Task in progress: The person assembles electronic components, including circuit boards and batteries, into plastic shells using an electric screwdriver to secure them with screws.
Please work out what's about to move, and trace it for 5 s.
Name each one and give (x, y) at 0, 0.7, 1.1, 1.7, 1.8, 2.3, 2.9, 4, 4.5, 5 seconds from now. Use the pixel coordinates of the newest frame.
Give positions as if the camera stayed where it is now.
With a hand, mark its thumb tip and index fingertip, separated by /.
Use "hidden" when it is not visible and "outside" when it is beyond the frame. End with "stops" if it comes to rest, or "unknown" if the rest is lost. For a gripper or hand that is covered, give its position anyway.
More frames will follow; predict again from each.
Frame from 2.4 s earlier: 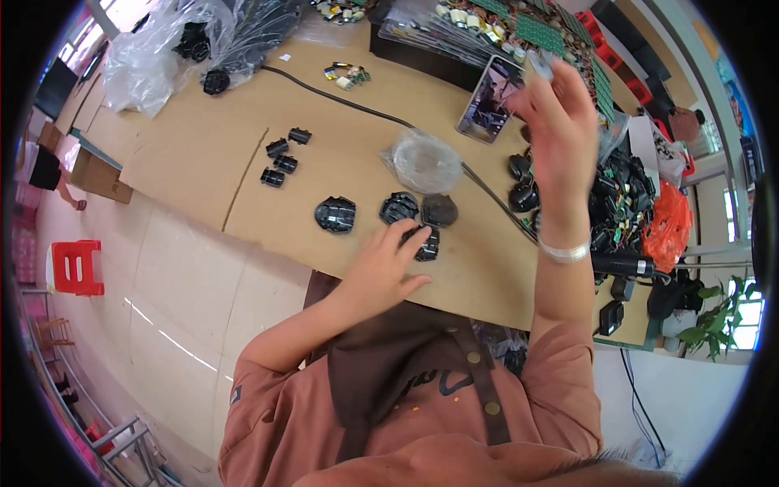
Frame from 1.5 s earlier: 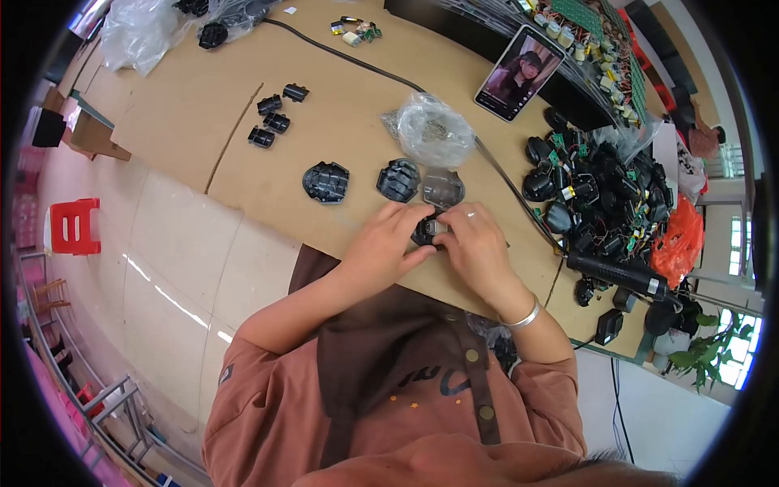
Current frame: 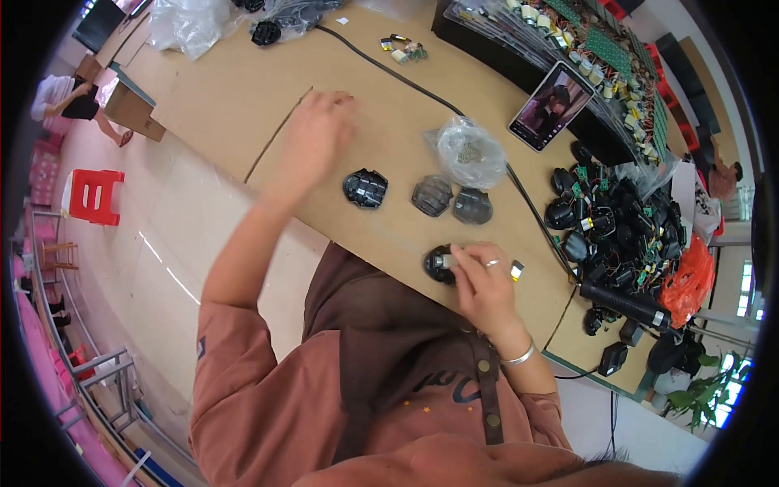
wired circuit board with battery and motor: (484, 264) (486, 262) (448, 258) (504, 266) stops
small black plastic cover: hidden (426, 188) (463, 256) (446, 257) (447, 257) (449, 258) (449, 258) hidden (450, 259) (452, 258)
black electric screwdriver: (623, 306) (623, 306) (623, 306) (623, 306) (623, 306) (626, 301) (629, 299) (602, 308) (547, 275) (529, 258)
left hand: (355, 135)/(359, 116) (420, 205)/(421, 178) (440, 285)/(441, 232) (436, 285)/(439, 260) (437, 284)/(440, 260) (459, 157)/(461, 148) (476, 148)/(476, 143) (483, 265)/(489, 251) (445, 273)/(442, 238) (447, 271)/(445, 242)
right hand: (462, 269)/(459, 249) (480, 262)/(486, 240) (467, 271)/(472, 248) (455, 270)/(455, 262) (455, 270)/(454, 263) (631, 309)/(646, 317) (653, 307)/(666, 264) (641, 340)/(661, 280) (567, 311)/(596, 253) (562, 304)/(583, 239)

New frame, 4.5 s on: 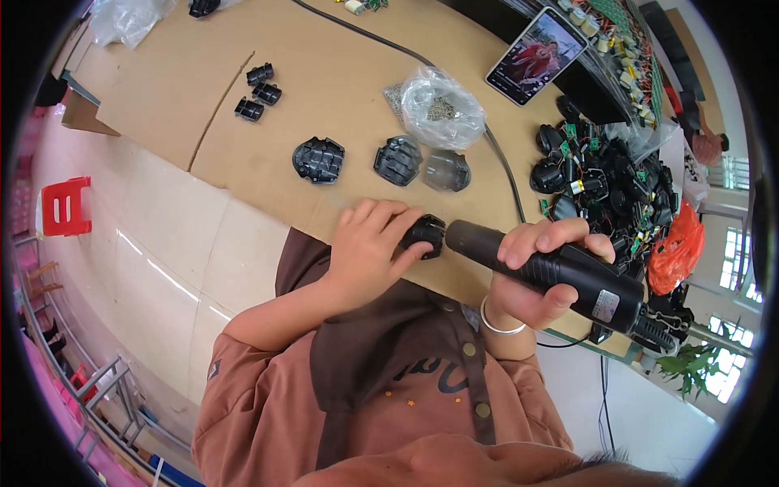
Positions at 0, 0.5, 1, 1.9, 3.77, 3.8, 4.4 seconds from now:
black electric screwdriver: (548, 270) (528, 251) (528, 252) (515, 247) (609, 295) (609, 299) (596, 322)
right hand: (571, 312)/(603, 238) (565, 305)/(590, 223) (560, 294)/(572, 235) (534, 266)/(543, 226) (642, 316)/(648, 267) (642, 330)/(651, 277) (628, 380)/(662, 304)

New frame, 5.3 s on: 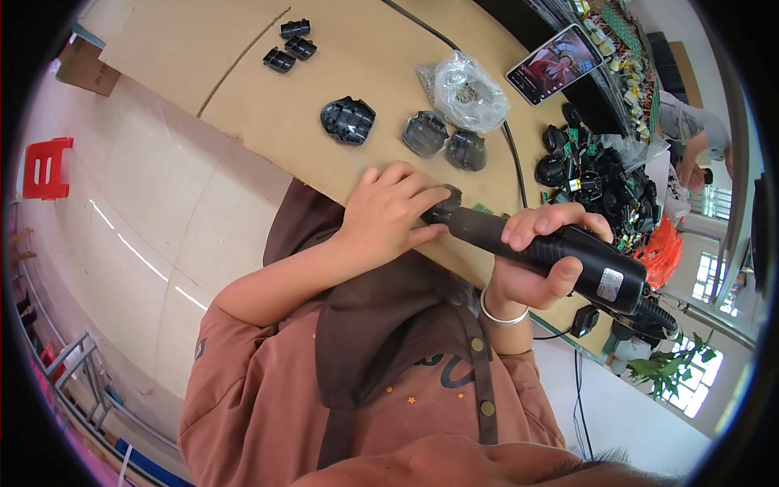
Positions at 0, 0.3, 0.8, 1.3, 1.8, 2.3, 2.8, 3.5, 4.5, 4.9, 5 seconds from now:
black plastic shell: (441, 203) (443, 204) (443, 203) (442, 204) (441, 203) (659, 206) (634, 216) hidden hidden hidden hidden
black plastic shell: (348, 121) (348, 121) (348, 121) (348, 121) (348, 121) (348, 121) (348, 121) (369, 135) (453, 205) stops
wired circuit board with battery and motor: (482, 209) (482, 209) (482, 209) (482, 209) (482, 209) (572, 224) hidden hidden hidden hidden hidden
wired circuit board with battery and motor: hidden hidden hidden hidden hidden hidden hidden hidden outside (579, 108) (570, 169)
black electric screwdriver: (550, 252) (541, 247) (528, 248) (519, 250) (600, 288) (591, 323) (600, 292) (621, 277) stops
left hand: (431, 231)/(444, 194) (430, 231)/(445, 194) (431, 232)/(445, 195) (429, 233)/(445, 197) (440, 224)/(445, 190) (651, 229)/(668, 198) (625, 241)/(639, 220) (383, 168)/(383, 112) (314, 145)/(310, 125) (380, 185)/(384, 157) (408, 211)/(419, 172)
right hand: (574, 276)/(598, 216) (571, 277)/(597, 213) (555, 272)/(564, 221) (535, 268)/(547, 224) (621, 309)/(630, 255) (584, 324)/(592, 292) (608, 287)/(612, 261) (575, 291)/(610, 309) outside (591, 100)/(598, 83) (583, 161)/(592, 143)

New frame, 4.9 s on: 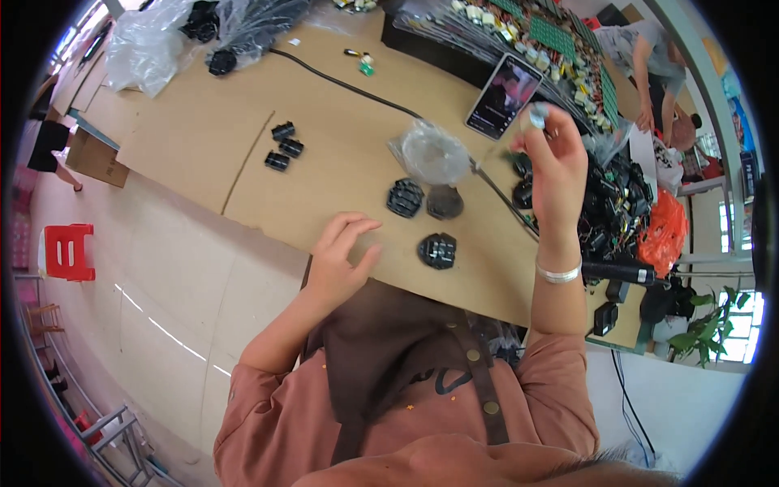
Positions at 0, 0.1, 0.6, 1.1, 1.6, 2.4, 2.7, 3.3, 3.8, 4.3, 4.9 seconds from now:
wired circuit board with battery and motor: (517, 140) (526, 195) (449, 252) (445, 251) (483, 259) (483, 259) (446, 250) (483, 263) (512, 274) stops
small black plastic cover: (278, 161) (278, 161) (278, 161) (278, 161) (278, 161) (274, 164) (401, 234) (481, 260) (442, 252) stops
left hand: (378, 248)/(376, 226) (405, 264)/(406, 231) (438, 275)/(442, 235) (435, 276)/(440, 238) (427, 278)/(428, 251) (284, 172)/(266, 150) (397, 247)/(392, 212) (452, 280)/(459, 242) (438, 273)/(435, 234) (439, 272)/(438, 234) (431, 262)/(435, 238)
right hand: (526, 129)/(530, 110) (535, 184)/(541, 164) (447, 263)/(452, 247) (447, 270)/(445, 256) (524, 255)/(520, 242) (504, 257)/(504, 252) (471, 256)/(460, 239) (482, 276)/(480, 252) (449, 264)/(452, 246) (445, 265)/(443, 248) (439, 267)/(444, 246)

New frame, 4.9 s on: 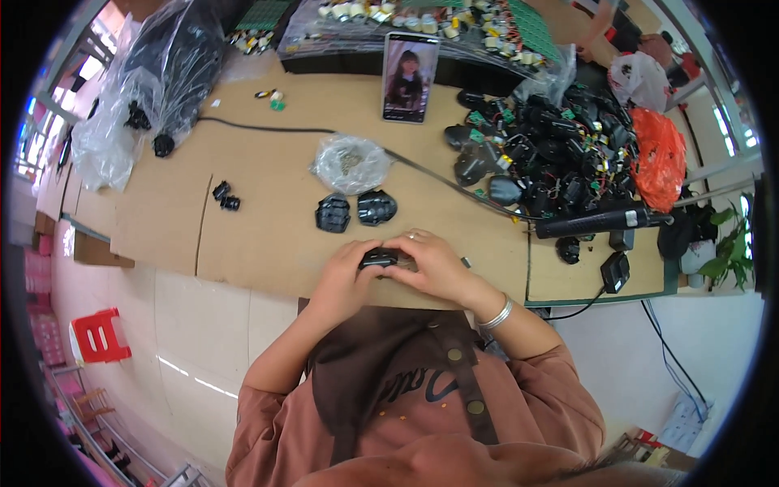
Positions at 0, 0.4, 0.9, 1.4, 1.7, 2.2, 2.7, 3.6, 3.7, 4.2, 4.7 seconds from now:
clear tray of circuit boards: (420, 21) (420, 21) (420, 21) (420, 21) (420, 21) (420, 21) (429, 18) (409, 36) (413, 37) (414, 41) (409, 52)
left hand: (381, 268)/(378, 244) (371, 263)/(372, 244) (356, 254)/(355, 236) (346, 214)/(346, 201) (288, 82)/(289, 77) (263, 17)/(271, 27) (289, 15)/(290, 24) (292, 6)/(298, 13) (295, 5)/(301, 11) outside/(283, 12) (284, 3)/outside
right hand: (388, 272)/(390, 249) (382, 273)/(385, 240) (522, 283)/(522, 275) (584, 89)/(583, 76) (534, 74)/(534, 62) (649, 156)/(651, 140) (599, 43)/(591, 25) (512, 34)/(507, 35) (509, 34)/(505, 34) (505, 25)/(501, 24) (516, 26)/(512, 26)

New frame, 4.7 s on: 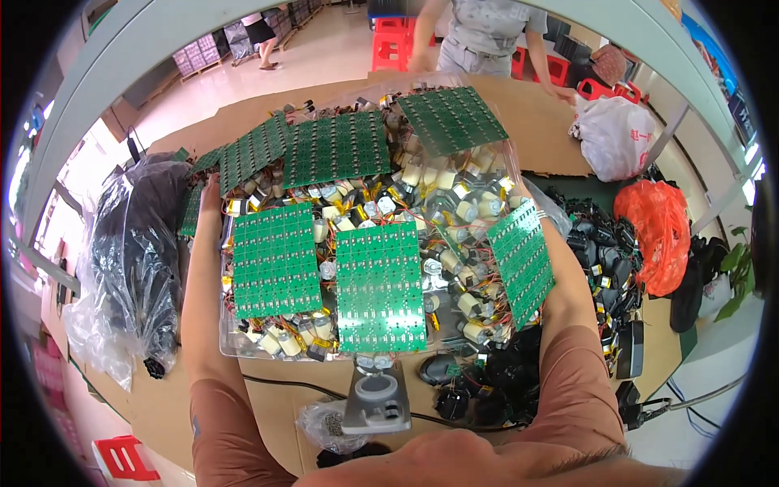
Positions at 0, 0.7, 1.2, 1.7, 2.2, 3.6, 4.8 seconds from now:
left hand: (221, 188)/(218, 174) (222, 198)/(220, 165) (222, 176)/(229, 173) (223, 178)/(231, 186) (223, 179)/(229, 177) (186, 187)/(186, 178) (350, 466)/(338, 457)
right hand: (484, 141)/(480, 141) (481, 144)/(479, 145) (473, 145)/(471, 148) (474, 143)/(473, 148) (474, 141)/(473, 145) (514, 118)/(506, 121) (425, 447)/(411, 426)

